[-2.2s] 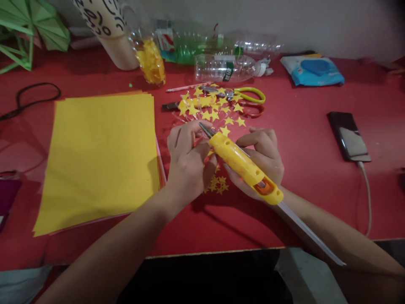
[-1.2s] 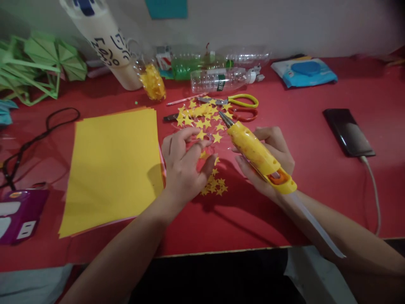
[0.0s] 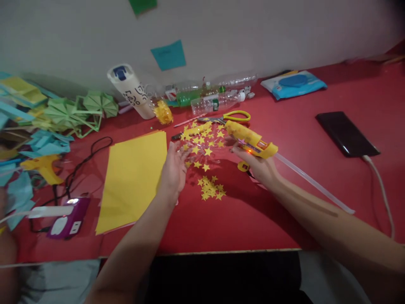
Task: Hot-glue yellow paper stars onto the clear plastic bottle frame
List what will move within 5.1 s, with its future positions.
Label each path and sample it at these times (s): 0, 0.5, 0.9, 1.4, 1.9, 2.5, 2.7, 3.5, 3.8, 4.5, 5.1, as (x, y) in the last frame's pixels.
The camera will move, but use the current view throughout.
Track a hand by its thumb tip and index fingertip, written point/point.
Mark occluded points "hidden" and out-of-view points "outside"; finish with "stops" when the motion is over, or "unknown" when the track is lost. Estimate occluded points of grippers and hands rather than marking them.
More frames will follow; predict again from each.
yellow hot glue gun: (250, 139) (252, 139) (269, 138) (261, 145) (257, 147) (254, 151) (247, 161) (238, 177) (254, 172) (240, 180) (239, 180)
yellow paper star: hidden hidden hidden hidden hidden hidden hidden (224, 182) (208, 173) (197, 162) (197, 162)
left hand: (171, 139)/(182, 142) (167, 132)/(178, 136) (202, 172)/(204, 172) (218, 185)/(220, 181) (218, 183)/(219, 181) (216, 179)/(219, 182) (216, 175)/(216, 178) (226, 186)/(222, 186) (206, 176)/(209, 180) (193, 166)/(197, 167) (193, 166)/(197, 169)
right hand: (232, 148)/(229, 145) (233, 147)/(232, 143) (243, 144)/(245, 149) (239, 150)/(248, 158) (236, 153)/(245, 160) (230, 159)/(243, 163) (224, 168)/(239, 173) (222, 183)/(234, 187) (229, 178)/(234, 181) (221, 185)/(238, 192) (219, 187)/(237, 192)

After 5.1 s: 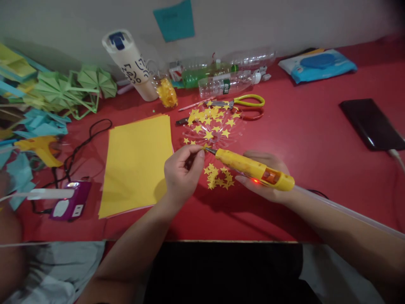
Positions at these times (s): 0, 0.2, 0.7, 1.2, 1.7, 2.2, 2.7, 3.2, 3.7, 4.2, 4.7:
yellow hot glue gun: (254, 169) (254, 169) (254, 170) (251, 170) (255, 166) (258, 155) (234, 149) (234, 150) (233, 148) (235, 147) (251, 162)
yellow paper star: (206, 148) (206, 148) (206, 147) (205, 148) (229, 168) (225, 163) (221, 158) (217, 154) (218, 154) (218, 152) (218, 149)
left hand: (201, 152)/(206, 155) (201, 152)/(206, 155) (201, 152)/(206, 157) (200, 153)/(206, 158) (227, 169)/(223, 174) (214, 161)/(215, 160) (214, 152)/(214, 147) stops
right hand: (231, 176)/(249, 182) (231, 176)/(249, 182) (232, 176)/(248, 182) (232, 172)/(248, 180) (236, 162)/(234, 167) (234, 156)/(239, 161) (223, 147)/(224, 151) (221, 149)/(224, 153) (221, 147)/(224, 152) (223, 148)/(226, 150) (229, 160)/(230, 163)

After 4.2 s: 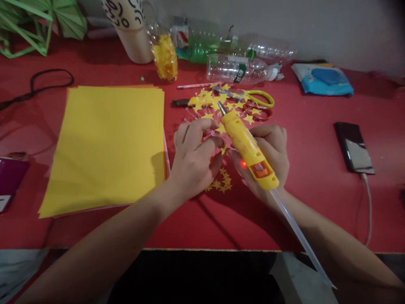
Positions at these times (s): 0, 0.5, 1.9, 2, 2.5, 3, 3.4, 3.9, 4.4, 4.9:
yellow hot glue gun: (249, 150) (270, 172) (298, 153) (298, 151) (296, 152) (293, 152) (281, 144) (269, 141) (280, 140) (321, 129)
yellow paper star: (223, 151) (225, 147) (221, 150) (217, 150) (216, 149) (215, 148) (220, 149) (220, 149) (220, 149) hidden
left hand: (220, 150)/(223, 147) (221, 147)/(221, 147) (213, 147)/(218, 145) (212, 148)/(217, 145) (211, 148)/(209, 153) (201, 149)/(207, 152) (214, 156)/(216, 162) (349, 218)/(321, 231) (325, 209)/(307, 216) (219, 176)/(218, 174)
right hand: (234, 148)/(236, 151) (240, 164)/(242, 168) (257, 154)/(254, 160) (261, 151)/(256, 157) (258, 150)/(260, 158) (258, 152)/(266, 161) (251, 150)/(261, 153) (255, 150)/(265, 152) (264, 142)/(268, 147) (290, 138)/(292, 139)

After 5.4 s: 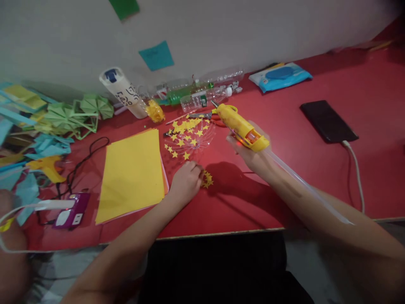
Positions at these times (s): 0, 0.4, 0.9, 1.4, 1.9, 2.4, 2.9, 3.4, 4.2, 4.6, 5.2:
yellow hot glue gun: (242, 127) (238, 129) (229, 151) (227, 157) (236, 151) (226, 163) (224, 165) (224, 165) (224, 165) (224, 165) (233, 152)
yellow paper star: hidden hidden hidden (212, 163) (183, 152) (183, 149) (183, 151) (183, 151) (183, 151) (183, 151) (188, 152)
left hand: (200, 172)/(202, 171) (200, 170)/(202, 172) (209, 156)/(210, 158) (209, 164)/(209, 165) (181, 156)/(182, 160) (180, 153)/(181, 155) (181, 154)/(183, 156) (181, 155)/(183, 157) (181, 155)/(183, 156) (180, 155)/(183, 156) (186, 155)/(184, 157)
right hand: (227, 136)/(233, 137) (225, 139)/(232, 140) (210, 163)/(224, 161) (214, 162)/(218, 166) (214, 160)/(217, 165) (209, 171)/(213, 175) (207, 172)/(220, 177) (205, 171)/(220, 177) (207, 171)/(222, 176) (207, 171)/(222, 176) (212, 159)/(216, 160)

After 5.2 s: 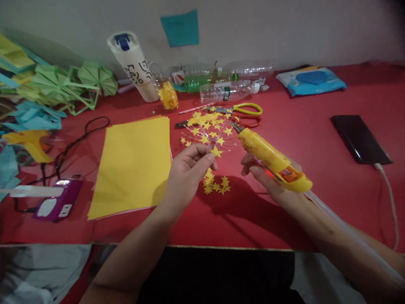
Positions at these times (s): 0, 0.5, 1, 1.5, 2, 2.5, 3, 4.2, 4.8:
yellow hot glue gun: (274, 160) (270, 185) (258, 156) (242, 154) (239, 152) (237, 152) (237, 152) (271, 142) (268, 133)
yellow paper star: (216, 152) (235, 177) (229, 168) (224, 162) (220, 156) (220, 156) (220, 156) (218, 151) (216, 154)
left hand: (214, 155)/(211, 158) (233, 178)/(229, 186) (216, 159)/(217, 151) (217, 154)/(219, 152) (216, 155)/(220, 153) (218, 154)/(221, 154) (216, 155)/(221, 156) (207, 158)/(213, 149) (175, 132)/(180, 125)
right hand: (245, 164)/(245, 165) (242, 176)/(242, 181) (235, 154)/(242, 162) (226, 157)/(230, 158) (226, 152)/(230, 156) (226, 152)/(229, 155) (225, 152)/(230, 155) (245, 145)/(250, 150) (244, 141)/(245, 132)

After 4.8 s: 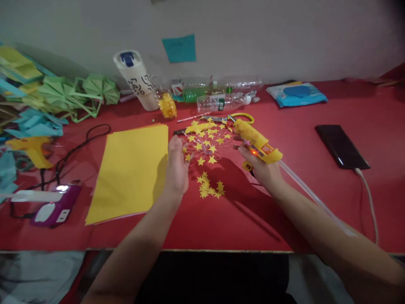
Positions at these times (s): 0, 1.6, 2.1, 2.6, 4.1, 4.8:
yellow hot glue gun: (257, 141) hidden (268, 152) (265, 154) (235, 192) (239, 182)
left hand: (174, 140)/(179, 133) (221, 188)/(217, 185) (218, 185)/(220, 182) (217, 185)/(218, 185) (220, 178)/(216, 190) (221, 183)/(220, 189)

